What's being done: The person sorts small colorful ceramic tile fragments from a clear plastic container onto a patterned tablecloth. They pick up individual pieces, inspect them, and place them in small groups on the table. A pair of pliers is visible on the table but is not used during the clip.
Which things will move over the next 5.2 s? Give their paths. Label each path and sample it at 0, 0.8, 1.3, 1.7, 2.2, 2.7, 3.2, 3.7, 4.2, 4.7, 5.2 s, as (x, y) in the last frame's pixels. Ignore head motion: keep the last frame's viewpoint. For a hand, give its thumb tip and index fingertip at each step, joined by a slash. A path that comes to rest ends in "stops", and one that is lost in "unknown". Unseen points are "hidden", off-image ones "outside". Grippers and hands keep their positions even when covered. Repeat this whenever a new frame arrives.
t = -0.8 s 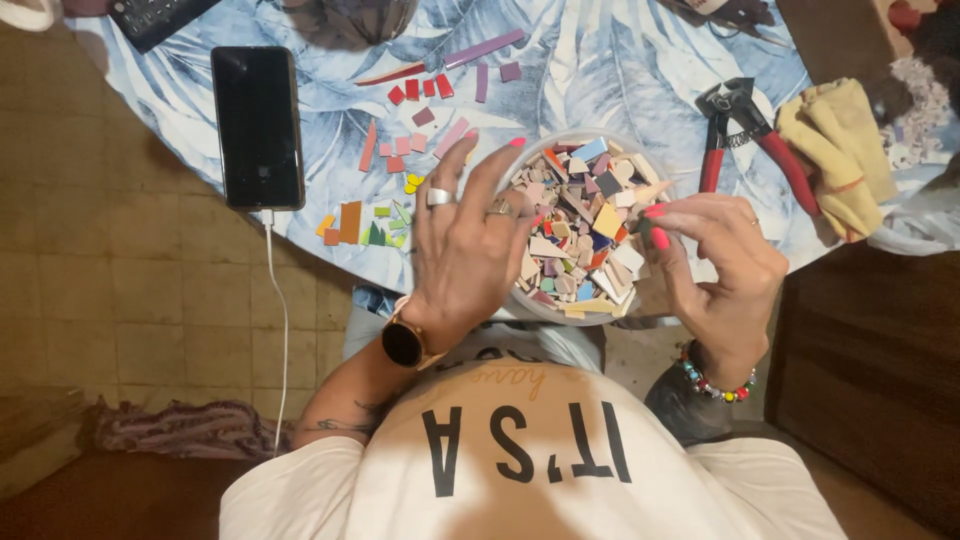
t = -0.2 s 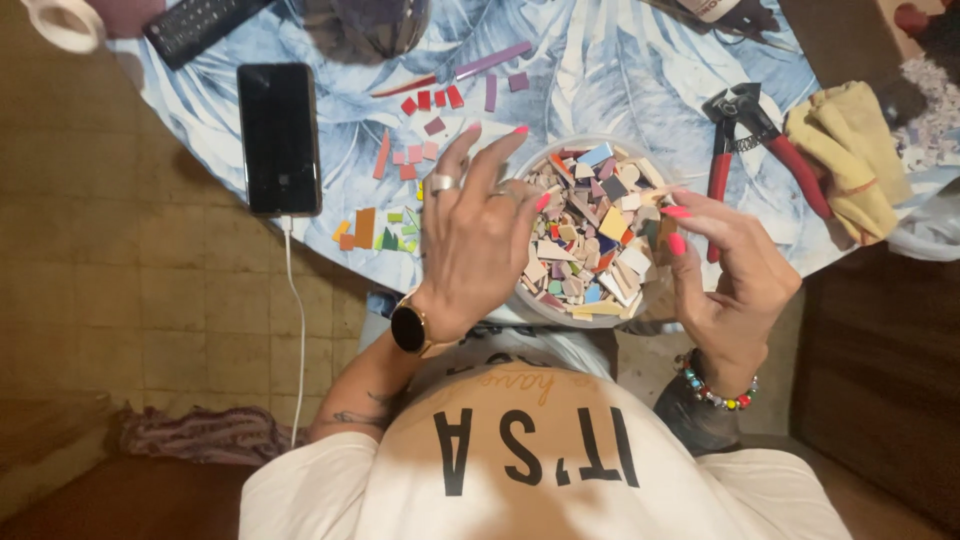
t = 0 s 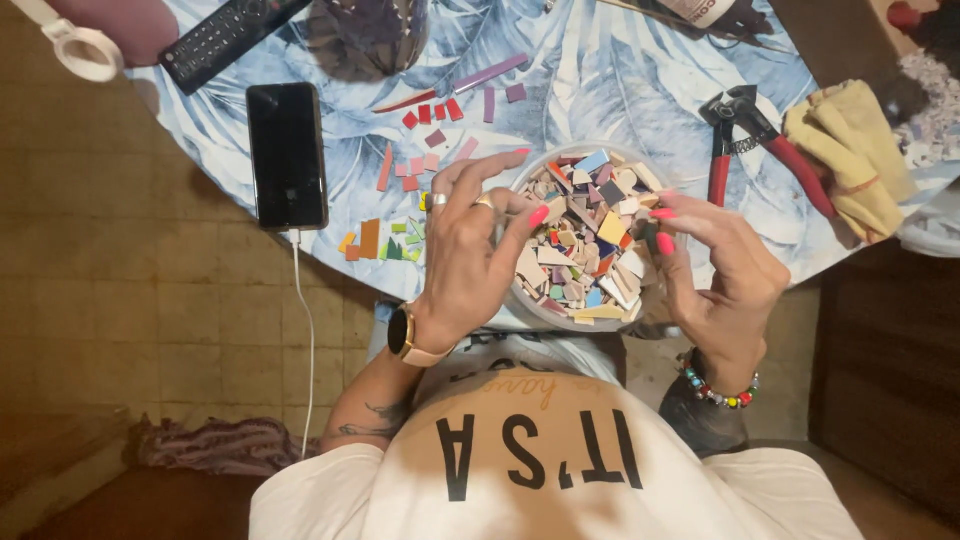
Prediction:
small pale pink square tile: (554, 208) (420, 206) (394, 163) (400, 157) (407, 149) stops
left hand: (538, 210)/(530, 217) (412, 219)/(381, 233) (381, 174)/(368, 158) (386, 154)/(382, 137) (376, 229)/(364, 213) (494, 280)/(484, 256) (493, 315)/(489, 249) (494, 307)/(482, 248) (477, 313)/(480, 252) (490, 308)/(484, 249) (498, 309)/(491, 247)
right hand: (667, 229)/(661, 221) (713, 222)/(710, 219) (713, 223)/(719, 216) (736, 228)/(741, 224) (747, 223)/(761, 197) (610, 219)/(600, 201) (520, 278)/(509, 236) (540, 301)/(524, 264) (529, 230)/(517, 198) (594, 186)/(598, 192) (605, 182)/(610, 189)

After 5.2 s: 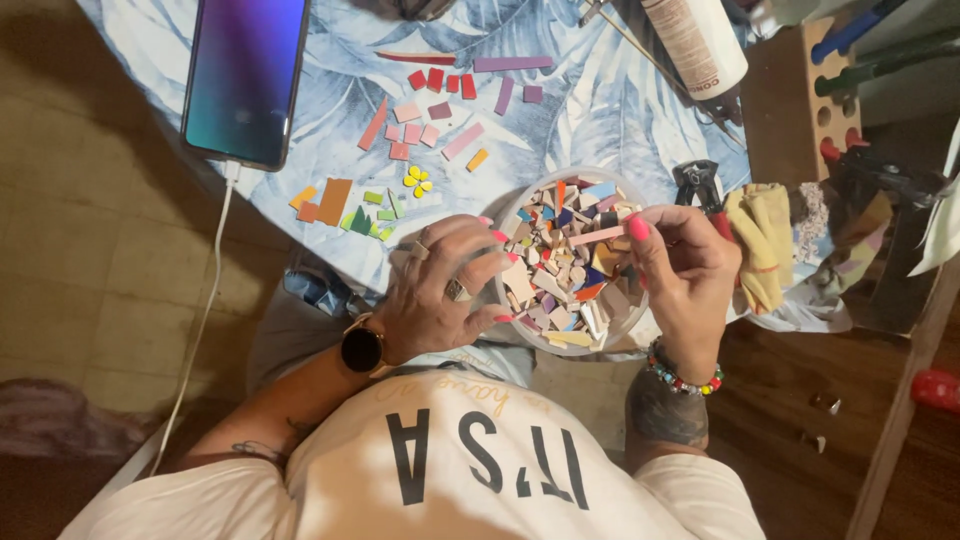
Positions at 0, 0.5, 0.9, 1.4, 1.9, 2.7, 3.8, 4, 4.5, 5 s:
long pink tile strip: (598, 235) (579, 284) (585, 214) (569, 218) (651, 198) hidden hidden hidden hidden hidden
small orange square tile: hidden hidden hidden hidden hidden hidden (637, 202) (634, 199) (693, 225) (704, 289)
left hand: (513, 323)/(513, 254) (512, 319)/(512, 254) (504, 327)/(505, 262) (505, 332)/(503, 267) (489, 329)/(495, 269) (503, 330)/(503, 265) (504, 328)/(508, 264) (501, 328)/(505, 265) (505, 328)/(509, 264) (561, 239)/(577, 221)
right hand: (635, 220)/(634, 226) (613, 259)/(612, 268) (621, 199)/(622, 203) (608, 203)/(609, 207) (694, 190)/(695, 196) (549, 232)/(540, 215) (650, 218)/(649, 199) (647, 217)/(642, 195) (701, 236)/(714, 213) (712, 294)/(724, 285)

